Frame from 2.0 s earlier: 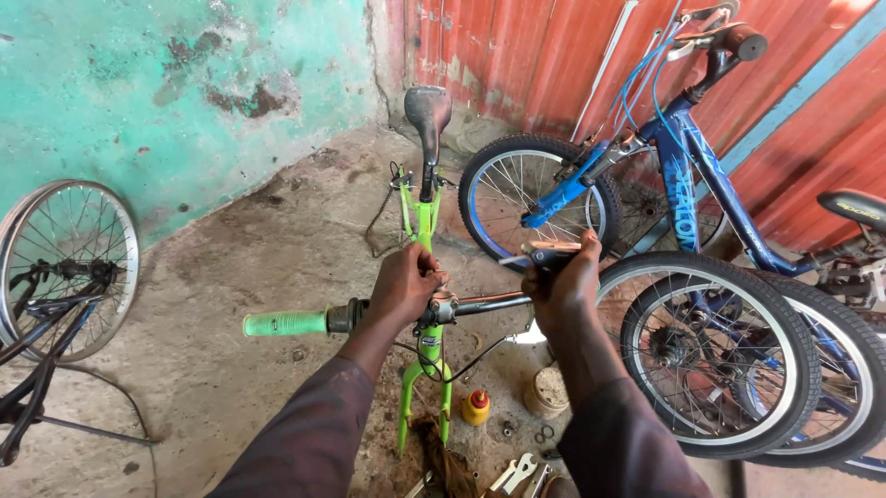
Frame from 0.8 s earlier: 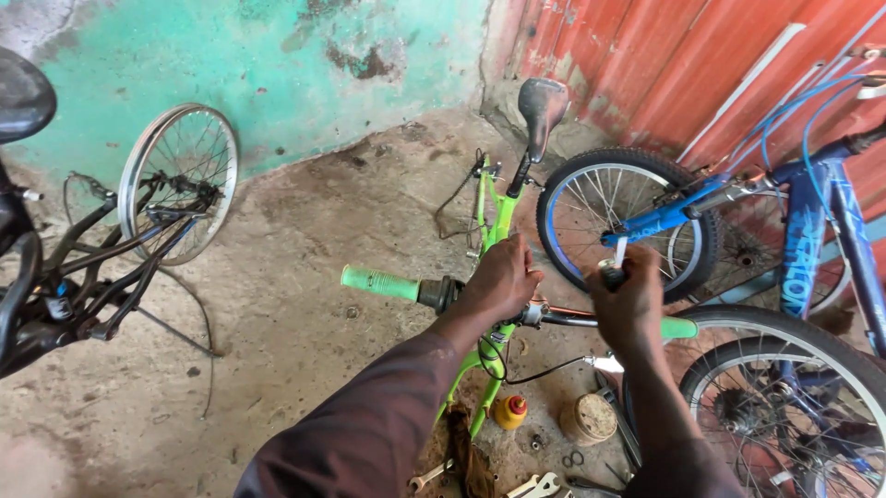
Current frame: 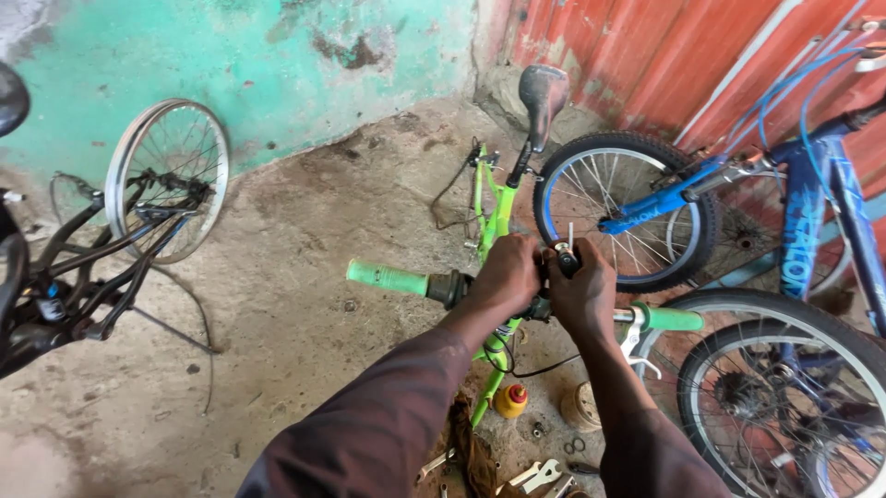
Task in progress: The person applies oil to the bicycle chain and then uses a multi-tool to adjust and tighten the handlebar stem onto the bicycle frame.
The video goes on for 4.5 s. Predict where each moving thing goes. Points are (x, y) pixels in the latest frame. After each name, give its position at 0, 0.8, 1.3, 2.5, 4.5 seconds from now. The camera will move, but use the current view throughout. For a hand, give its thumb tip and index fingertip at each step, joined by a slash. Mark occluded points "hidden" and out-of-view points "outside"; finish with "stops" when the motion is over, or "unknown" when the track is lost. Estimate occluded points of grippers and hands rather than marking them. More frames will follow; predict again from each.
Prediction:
black folding multi-tool: (566, 259) (570, 256) (572, 263) (622, 241) (120, 449)
lime green bicycle frame with handlebar: (498, 284) (498, 276) (529, 291) stops
left hand: (538, 261)/(534, 263) (539, 267)/(540, 261) (506, 242)/(501, 234) (480, 263)/(464, 249) outside
right hand: (547, 257)/(556, 252) (548, 251)/(562, 259) (555, 263)/(565, 261) (592, 238)/(605, 218) (61, 442)/(76, 438)

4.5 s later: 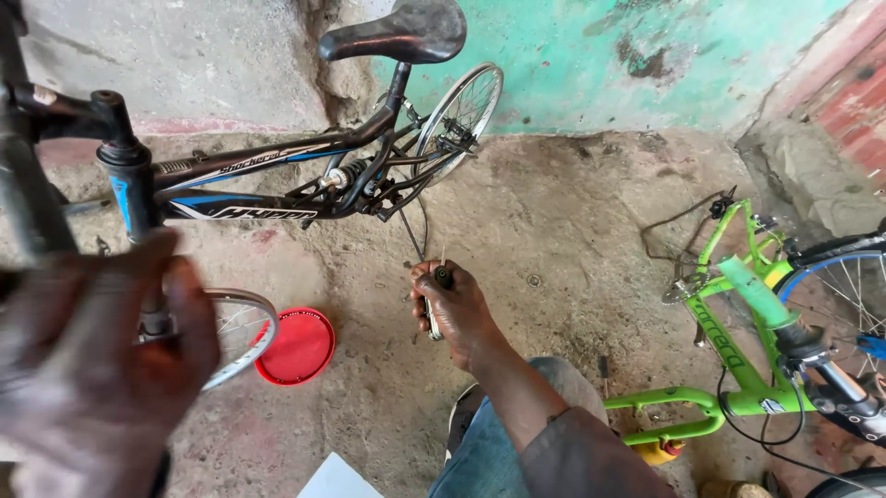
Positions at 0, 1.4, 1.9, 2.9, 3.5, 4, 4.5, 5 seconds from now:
black folding multi-tool: (438, 297) outside outside (869, 390) (835, 386) (841, 387) (836, 384) (831, 382)
lime green bicycle frame with handlebar: (741, 346) (741, 346) (762, 365) (737, 348) (715, 345) stops
left hand: (167, 259)/(170, 236) (583, 241)/(577, 192) (883, 429)/outside (801, 340)/(817, 352) (803, 338)/(775, 330) (806, 348)/(784, 338) (813, 340)/(778, 338) (798, 318)/(776, 311)
right hand: (415, 273)/(414, 275) outside outside (839, 386)/(836, 397) (805, 392)/(820, 389) (802, 388)/(822, 389) (798, 387)/(818, 388) (798, 384)/(815, 384)

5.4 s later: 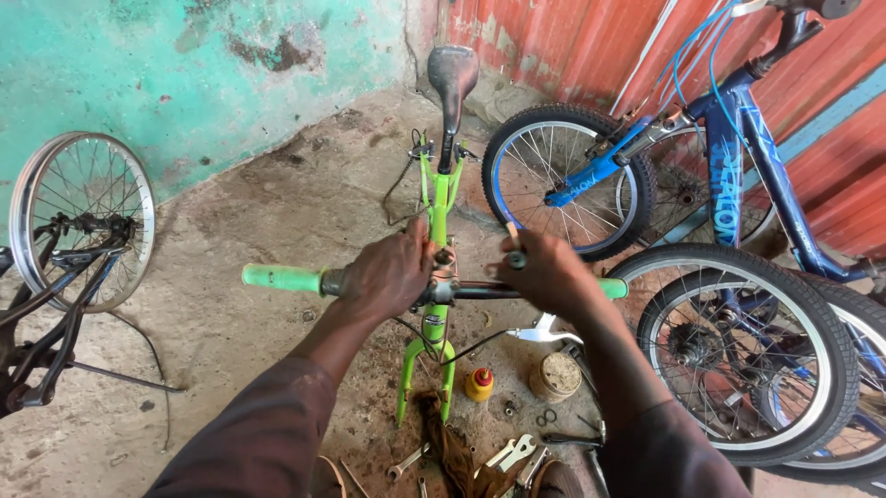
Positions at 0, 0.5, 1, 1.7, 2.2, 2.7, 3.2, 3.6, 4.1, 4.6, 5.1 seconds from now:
black folding multi-tool: (516, 257) (495, 295) (487, 297) (484, 307) (496, 326) (431, 314) (444, 314) (427, 313) (421, 309) (442, 312) (436, 261)
lime green bicycle frame with handlebar: (439, 277) (416, 283) (424, 282) (419, 283) (407, 290) (402, 295) stops
left hand: (428, 247)/(418, 247) (363, 217)/(374, 223) (420, 252)/(404, 248) (385, 226)/(378, 245) (379, 243)/(373, 265) (383, 242)/(383, 266) (392, 250)/(390, 272) (394, 253)/(387, 276) (393, 262)/(392, 279) (391, 256)/(391, 262) (400, 251)/(399, 254)
right hand: (494, 279)/(502, 261) (487, 312)/(499, 298) (483, 303)/(495, 298) (465, 320)/(489, 315) (454, 291)/(441, 305) (429, 282)/(415, 293) (440, 274)/(430, 293) (425, 276)/(417, 309) (418, 278)/(413, 308) (434, 271)/(424, 287) (441, 253)/(434, 238)

